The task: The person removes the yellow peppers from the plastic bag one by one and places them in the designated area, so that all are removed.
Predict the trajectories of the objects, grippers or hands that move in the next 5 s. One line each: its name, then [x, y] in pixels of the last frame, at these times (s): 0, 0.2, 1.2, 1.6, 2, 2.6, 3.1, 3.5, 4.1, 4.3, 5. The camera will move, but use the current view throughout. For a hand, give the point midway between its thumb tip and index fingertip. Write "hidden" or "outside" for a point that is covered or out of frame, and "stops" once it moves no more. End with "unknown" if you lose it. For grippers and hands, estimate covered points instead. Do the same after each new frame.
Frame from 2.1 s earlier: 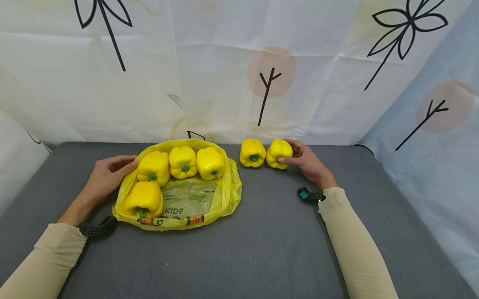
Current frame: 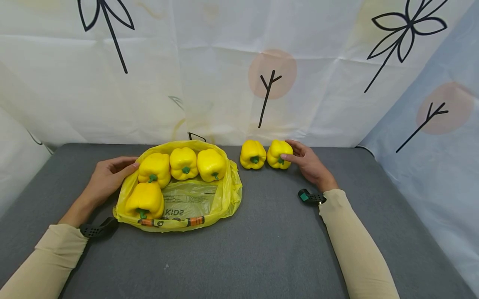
right hand: [283, 147] [285, 146] [292, 134] [287, 133] [277, 135] [262, 139] [243, 141] [221, 140] [197, 142] [193, 145] [176, 165]

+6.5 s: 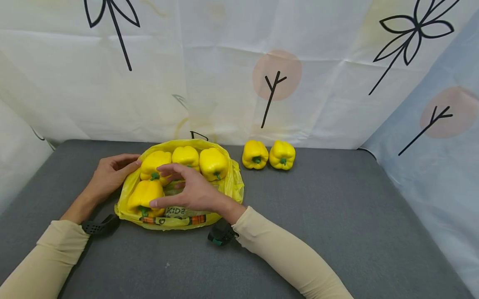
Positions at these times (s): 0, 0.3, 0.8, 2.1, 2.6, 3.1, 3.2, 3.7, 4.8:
yellow bell pepper: [146, 198] [146, 198] [146, 198] [146, 198] [146, 199] [147, 200] [147, 200] [148, 200] [156, 192]
right hand: [153, 186] [152, 190] [147, 193] [142, 194] [140, 198] [142, 201] [142, 200] [141, 200] [152, 191]

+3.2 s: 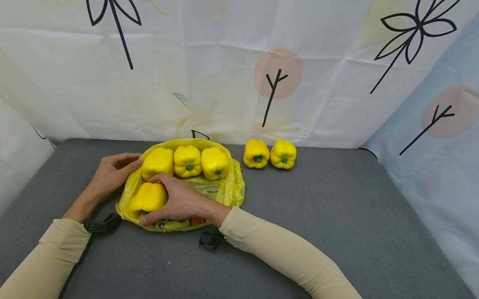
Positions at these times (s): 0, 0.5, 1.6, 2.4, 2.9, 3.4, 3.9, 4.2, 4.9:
yellow bell pepper: [148, 199] [149, 199] [158, 191] [179, 193] [192, 190] [205, 185] [220, 177] [229, 171] [249, 156]
right hand: [143, 199] [142, 199] [154, 190] [176, 191] [189, 188] [203, 183] [218, 174] [227, 168] [248, 154]

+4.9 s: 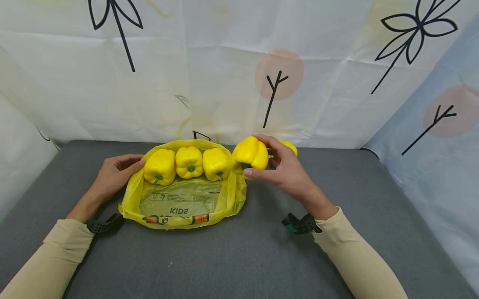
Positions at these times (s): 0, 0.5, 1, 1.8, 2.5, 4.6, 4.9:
yellow bell pepper: [250, 155] [264, 145] [277, 138] [298, 136] [312, 139] [310, 156] [310, 156]
right hand: [249, 154] [263, 143] [278, 134] [297, 132] [311, 137] [308, 152] [308, 151]

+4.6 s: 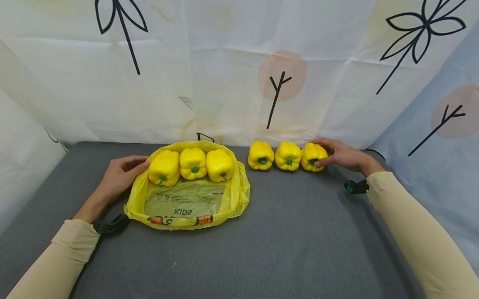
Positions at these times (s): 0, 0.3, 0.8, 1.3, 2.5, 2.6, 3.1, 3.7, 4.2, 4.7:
right hand: [312, 152] [312, 152] [312, 151] [313, 150] [331, 145] [332, 144] [337, 139] [331, 135] [322, 130] [310, 127]

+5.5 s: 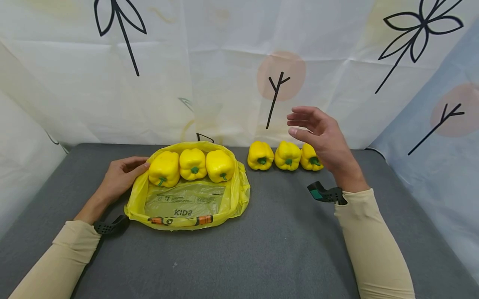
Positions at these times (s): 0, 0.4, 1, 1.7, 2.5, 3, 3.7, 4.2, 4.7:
right hand: [289, 121] [283, 118] [269, 122] [243, 136] [220, 156] [219, 159] [219, 163] stops

